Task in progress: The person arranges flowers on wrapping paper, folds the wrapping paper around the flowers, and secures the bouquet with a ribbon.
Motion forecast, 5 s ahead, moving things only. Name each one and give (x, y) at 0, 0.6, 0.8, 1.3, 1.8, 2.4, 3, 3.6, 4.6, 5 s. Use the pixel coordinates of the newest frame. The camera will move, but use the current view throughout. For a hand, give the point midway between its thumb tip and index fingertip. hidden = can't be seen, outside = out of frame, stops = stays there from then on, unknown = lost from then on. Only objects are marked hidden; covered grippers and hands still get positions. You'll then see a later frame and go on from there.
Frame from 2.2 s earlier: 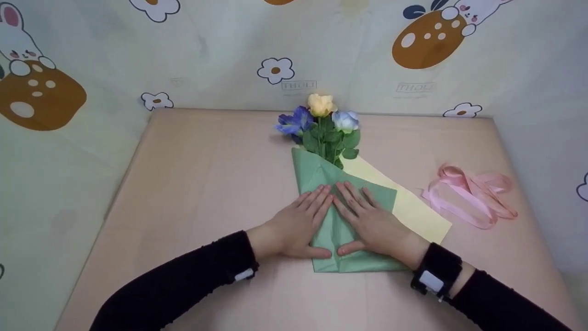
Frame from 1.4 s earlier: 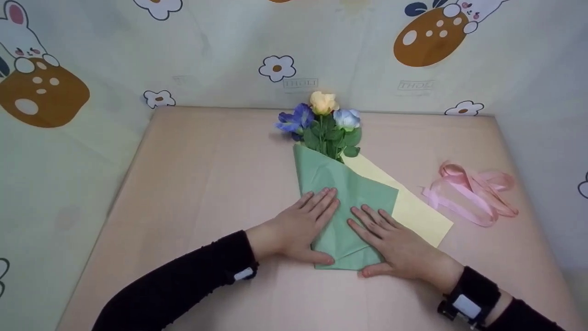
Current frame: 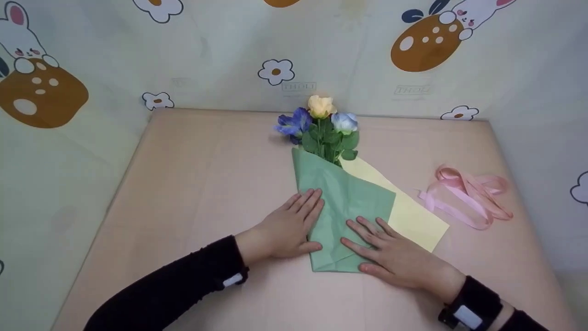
green and yellow wrapping paper: (345, 213) (348, 214) (350, 213) (351, 213) (351, 214) (351, 213) (350, 213) (330, 202) (312, 204) (313, 205)
right hand: (348, 257) (394, 223) (419, 217) (429, 228) (420, 212) unknown

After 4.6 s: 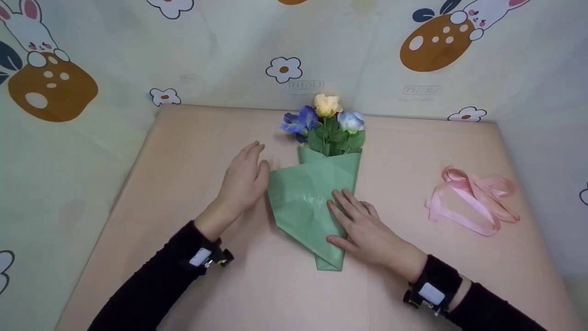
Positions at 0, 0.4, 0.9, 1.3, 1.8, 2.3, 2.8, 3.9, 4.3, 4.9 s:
left hand: (265, 160) (307, 217) (304, 224) (311, 222) (321, 232) (322, 232) (336, 247) (338, 262) (337, 264) (342, 283)
right hand: (325, 223) (324, 224) (327, 212) (330, 210) (335, 199) (340, 182) (340, 182) (340, 176) (340, 177) (339, 196)

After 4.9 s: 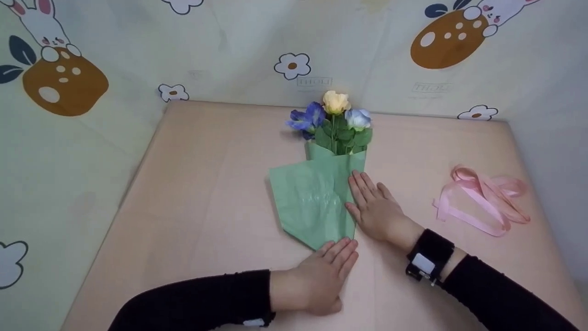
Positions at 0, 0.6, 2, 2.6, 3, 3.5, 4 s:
left hand: (347, 280) (350, 289) (304, 216) (282, 217) (307, 214) (313, 221) (313, 220)
right hand: (345, 194) (330, 217) (322, 235) unknown

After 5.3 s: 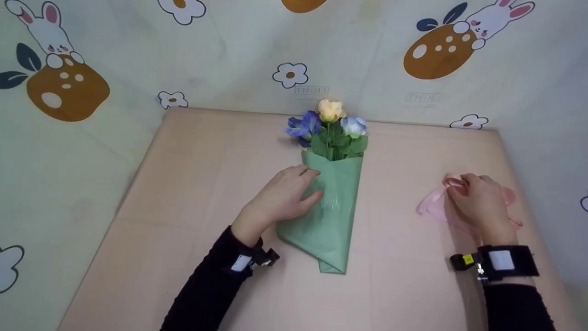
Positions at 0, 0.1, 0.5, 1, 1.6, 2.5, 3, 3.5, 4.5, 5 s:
pink satin ribbon: (450, 192) (446, 188) (423, 182) (365, 178) (347, 184) (334, 157) (330, 177) (329, 181) (335, 136) (327, 189)
left hand: (316, 186) (317, 186) (316, 188) (329, 180) (330, 180) (250, 160) (255, 181) (282, 182) (206, 129) (248, 178)
right hand: (451, 185) (449, 187) (423, 176) (361, 168) (348, 180) (406, 169) (398, 185) (364, 196) (451, 154) (394, 185)

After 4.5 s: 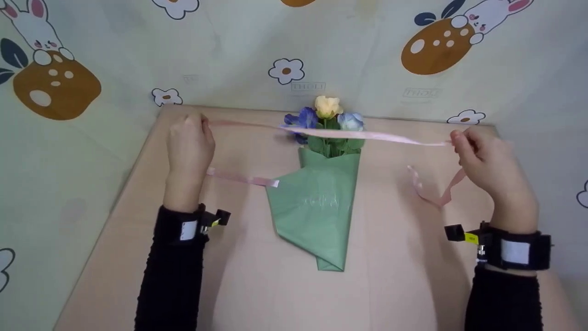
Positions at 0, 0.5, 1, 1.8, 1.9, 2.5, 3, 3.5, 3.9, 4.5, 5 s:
pink satin ribbon: (333, 133) (325, 186) (326, 188) (333, 217) (334, 225) (331, 248) (323, 251) (327, 275) stops
left hand: (201, 126) (245, 176) (272, 186) (256, 218) (252, 221) (234, 242) (256, 249) (251, 265) (256, 249) (248, 183) (267, 192)
right hand: (449, 150) (392, 182) (365, 180) (404, 227) (411, 238) (418, 258) (373, 252) (387, 278) (380, 257) (369, 220) (359, 214)

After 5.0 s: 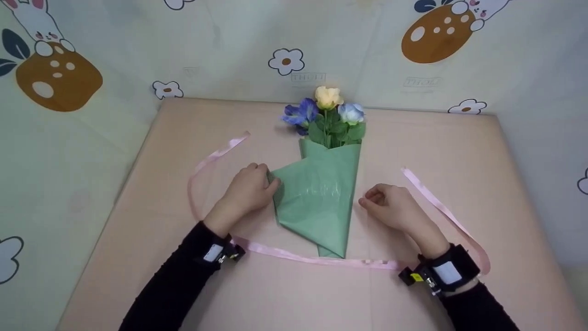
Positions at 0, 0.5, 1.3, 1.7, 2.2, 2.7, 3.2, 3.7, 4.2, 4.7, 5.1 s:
left hand: (268, 182) (306, 201) (306, 206) (303, 193) (301, 192) (299, 218) (301, 197) (312, 186) (316, 182) (316, 182) (314, 176)
right hand: (360, 203) (345, 193) (328, 195) (323, 189) (319, 189) (315, 191) (317, 190) (317, 189) (315, 191) (316, 191) (324, 191)

